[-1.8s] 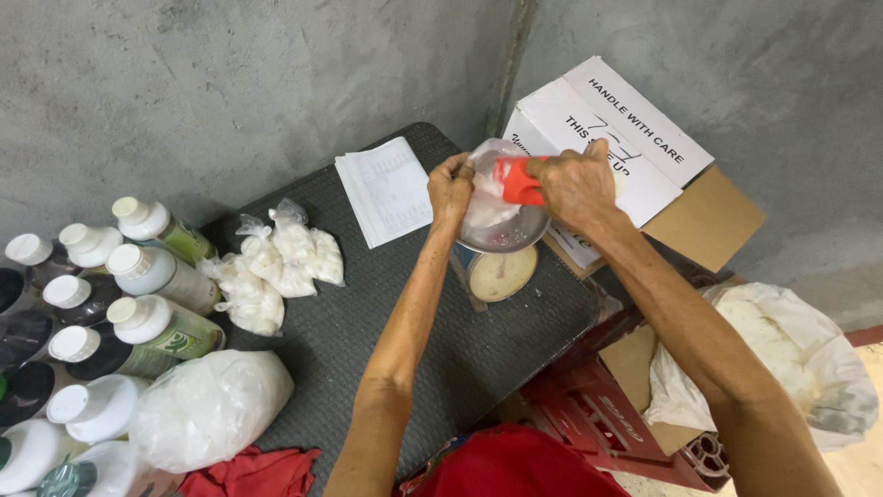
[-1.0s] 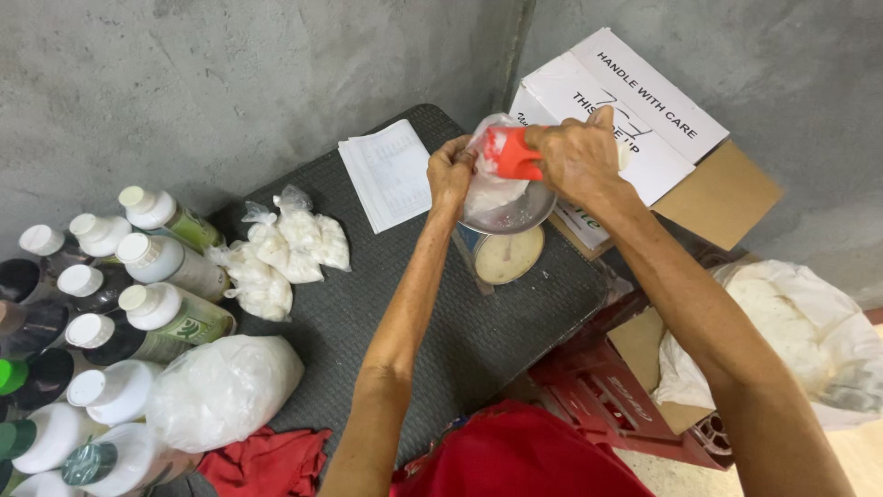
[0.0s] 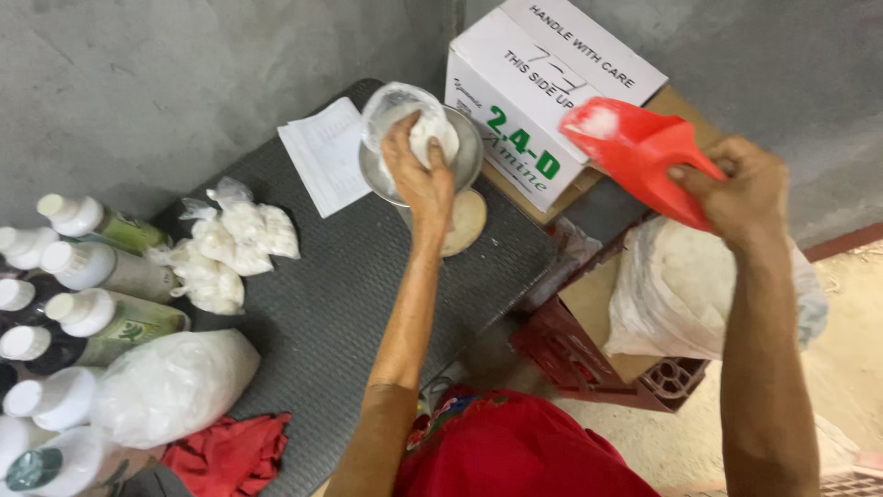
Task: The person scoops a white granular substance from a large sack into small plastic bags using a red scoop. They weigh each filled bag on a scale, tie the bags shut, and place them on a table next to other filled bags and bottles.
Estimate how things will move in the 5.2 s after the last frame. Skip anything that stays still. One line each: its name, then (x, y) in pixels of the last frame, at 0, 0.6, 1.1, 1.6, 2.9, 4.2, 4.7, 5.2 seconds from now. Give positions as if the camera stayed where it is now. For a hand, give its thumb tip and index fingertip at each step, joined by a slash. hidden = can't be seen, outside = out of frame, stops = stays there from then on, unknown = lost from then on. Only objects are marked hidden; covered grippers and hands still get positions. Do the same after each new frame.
red plastic scoop: (646, 159) (757, 278) (715, 276) (695, 268) (739, 226) (440, 108) (466, 104) (700, 190)
left hand: (435, 141)/(417, 115) (689, 321)/(702, 289) (677, 324)/(680, 297) (681, 314)/(681, 288) (585, 278)/(574, 253) (386, 109)/(387, 102) (381, 112)/(374, 99) (469, 187)/(473, 179)
right hand: (675, 172)/(691, 169) (777, 285)/(790, 270) (743, 284)/(750, 268) (718, 284)/(725, 267) (781, 245)/(790, 244) (459, 97)/(444, 92) (487, 113)/(494, 95) (743, 210)/(760, 215)

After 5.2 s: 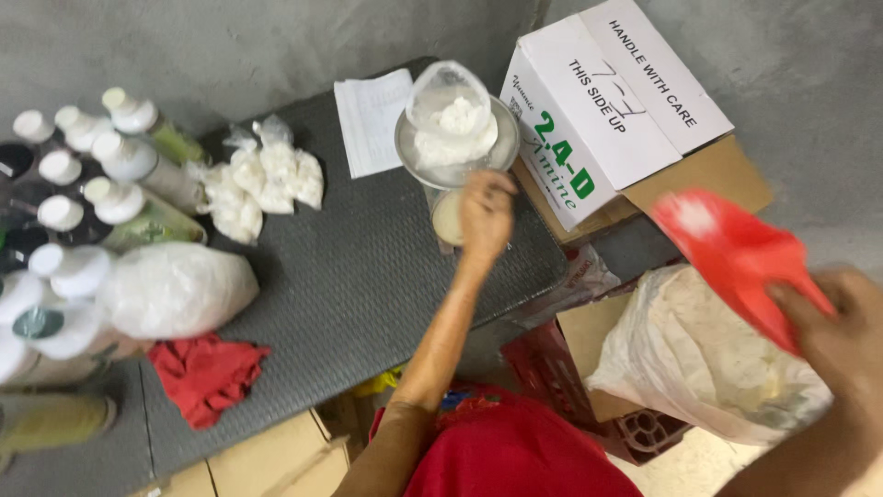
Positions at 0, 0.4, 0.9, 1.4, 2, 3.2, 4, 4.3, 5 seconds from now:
red plastic scoop: (740, 262) (762, 370) (715, 331) stops
small clear bag of white granules: (453, 120) (453, 120) (453, 120) (453, 120) (453, 120) (484, 126) (382, 245) (385, 266) (369, 259)
left hand: (502, 193)/(508, 186) (736, 359)/(732, 346) (744, 350)/(737, 331) (630, 320)/(628, 302) (445, 194)/(439, 178) (452, 101)/(458, 101) (349, 227)/(357, 226) (360, 268)/(366, 268) (335, 250)/(341, 250)
right hand: (777, 295)/(794, 305) (793, 377)/(814, 371) (804, 371)/(800, 341) (742, 326)/(747, 305) (567, 151)/(577, 123) (500, 76)/(496, 75) (400, 222)/(399, 215) (401, 249)/(401, 251) (418, 219)/(420, 205)

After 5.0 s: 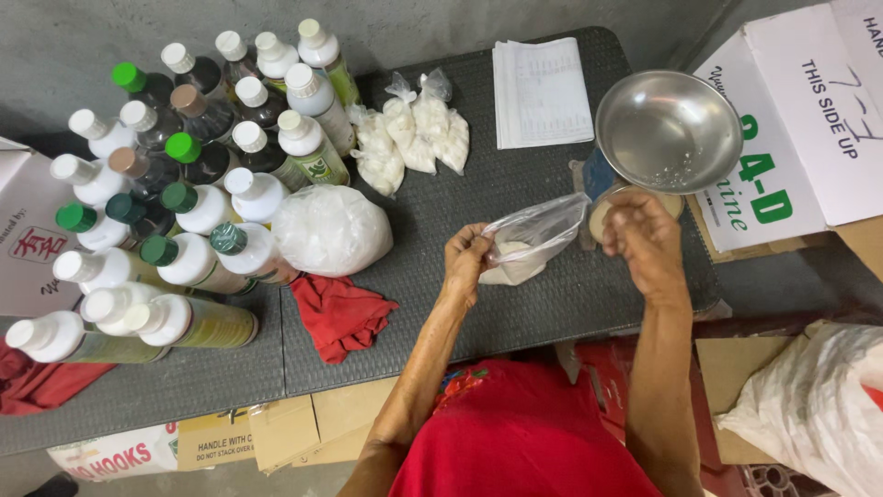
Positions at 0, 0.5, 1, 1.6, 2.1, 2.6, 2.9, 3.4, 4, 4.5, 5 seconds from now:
small clear bag of white granules: (521, 247) (545, 246) (531, 263) (502, 262) (535, 262) (571, 260) (529, 275) (517, 254) (529, 288) (512, 280) (499, 262)
left hand: (490, 230)/(494, 231) (517, 257)/(526, 248) (511, 290)/(499, 238) (533, 297)/(521, 265) (529, 271)/(533, 257) (533, 278)/(533, 258) (528, 280)/(529, 264) (512, 244)/(518, 237) (540, 274)/(539, 269) (493, 269)/(500, 267) (495, 271)/(499, 269)
right hand: (599, 221)/(602, 206) (506, 289)/(510, 245) (518, 275)/(517, 257) (501, 275)/(500, 258) (541, 239)/(541, 229) (530, 282)/(519, 256) (554, 255)/(552, 264) (542, 285)/(537, 298) (557, 250)/(557, 258) (516, 264)/(506, 260) (503, 280)/(503, 272)

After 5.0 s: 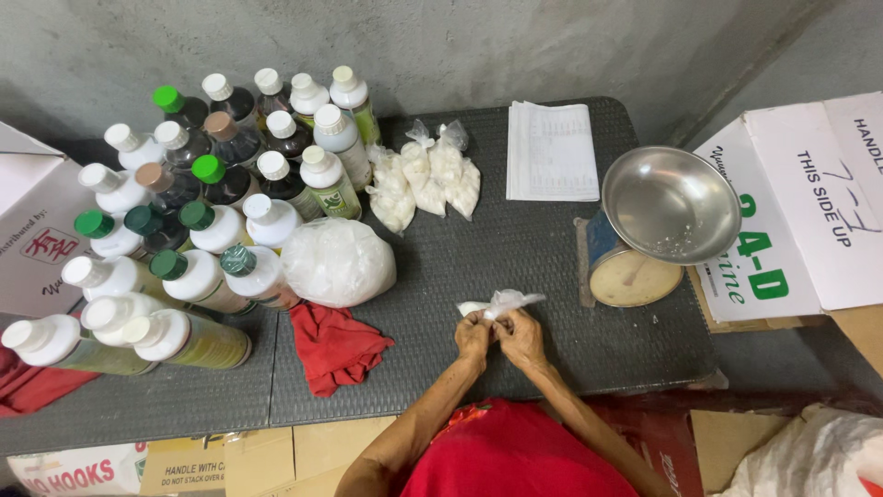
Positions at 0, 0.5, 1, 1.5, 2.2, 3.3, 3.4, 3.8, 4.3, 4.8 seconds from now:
small clear bag of white granules: (494, 306) (494, 304) (492, 308) (492, 310) (500, 315) (473, 289) (473, 283) (437, 229) (401, 180) (401, 180)
left hand: (488, 314)/(493, 312) (494, 315)/(497, 311) (494, 311)/(499, 310) (497, 319)/(498, 316) (489, 313)/(484, 301) (463, 274)/(458, 266) (458, 274)/(459, 267) (427, 227)/(417, 225) (439, 224)/(432, 210) (342, 238)/(325, 231)
right hand: (496, 325)/(497, 317) (502, 314)/(501, 311) (501, 313)/(498, 310) (501, 311)/(498, 312) (504, 303)/(503, 299) (496, 268)/(496, 266) (487, 262)/(487, 261) (459, 207)/(458, 206) (436, 182)/(432, 179) (409, 224)/(403, 218)

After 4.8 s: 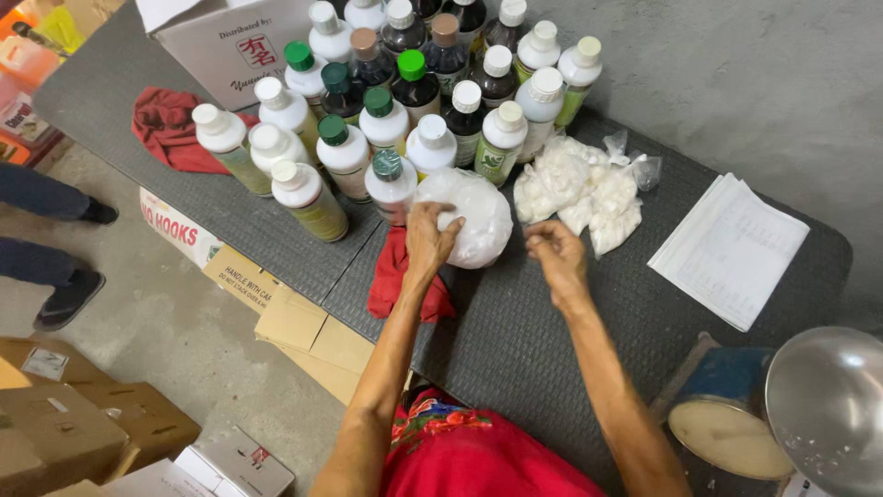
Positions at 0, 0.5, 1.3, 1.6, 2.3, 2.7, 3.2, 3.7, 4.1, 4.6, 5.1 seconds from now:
empty clear plastic bag: (458, 210) (453, 217) (622, 393) (635, 432) (602, 456) (588, 465) outside outside outside outside outside
left hand: (457, 218)/(446, 202) (428, 208)/(427, 201) (597, 362)/(606, 350) (573, 363)/(580, 366) (595, 445)/(603, 445) (567, 442)/(576, 436) outside (598, 483)/outside outside outside outside
right hand: (529, 241)/(526, 232) (480, 272)/(489, 241) (652, 400)/(665, 397) (699, 487)/(713, 485) (628, 481)/(617, 470) outside outside outside outside outside outside

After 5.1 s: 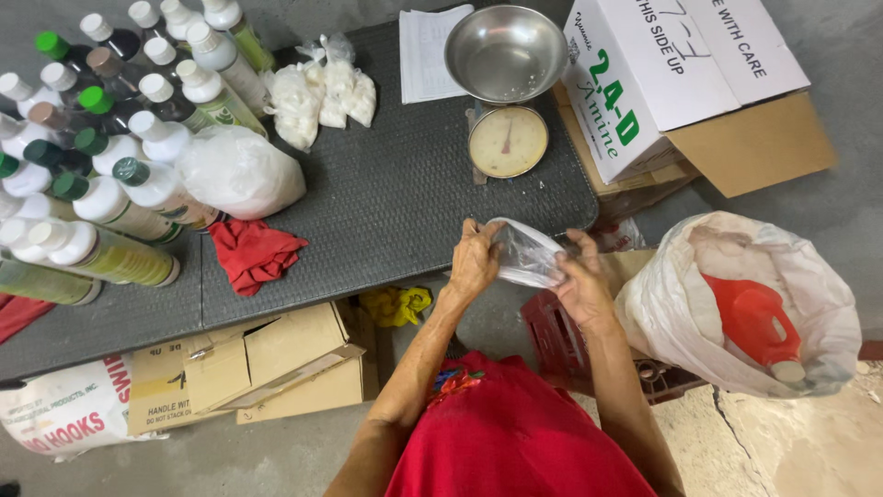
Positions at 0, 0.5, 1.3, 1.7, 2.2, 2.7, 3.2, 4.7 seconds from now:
red plastic scoop: (752, 319) (752, 319) (721, 348) (763, 345) (697, 335) (693, 337) (750, 371) (702, 355)
empty clear plastic bag: (526, 254) (537, 265) (602, 263) (619, 336) (621, 327) (622, 327) (616, 334) (590, 335)
left hand: (496, 249)/(502, 224) (505, 275)/(522, 245) (617, 278)/(608, 280) (658, 316)/(637, 325) (665, 310)/(656, 313) (678, 308)/(663, 311) (656, 316)/(646, 321) (632, 327)/(614, 324)
right hand: (558, 260)/(561, 245) (557, 279)/(559, 251) (725, 355)/(761, 344) (772, 361)/(796, 359) (727, 353)/(724, 341) (717, 344)/(723, 334) (792, 385)/(792, 369) (725, 361)/(741, 358)

